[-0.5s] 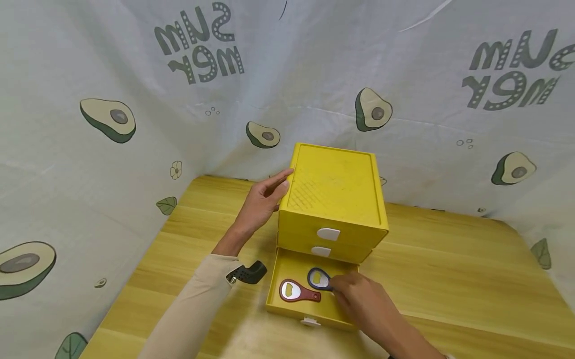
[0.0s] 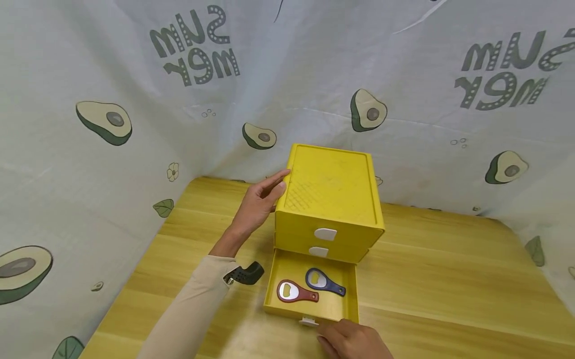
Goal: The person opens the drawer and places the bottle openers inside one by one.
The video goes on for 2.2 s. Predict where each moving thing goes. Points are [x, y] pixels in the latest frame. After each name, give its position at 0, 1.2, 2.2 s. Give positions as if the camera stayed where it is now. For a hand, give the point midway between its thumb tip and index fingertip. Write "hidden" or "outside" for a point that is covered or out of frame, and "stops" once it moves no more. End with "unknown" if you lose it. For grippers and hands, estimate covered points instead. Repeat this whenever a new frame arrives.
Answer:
yellow plastic drawer: [311, 292] [312, 280] [310, 261]
right hand: [327, 340] [328, 306] [333, 271]

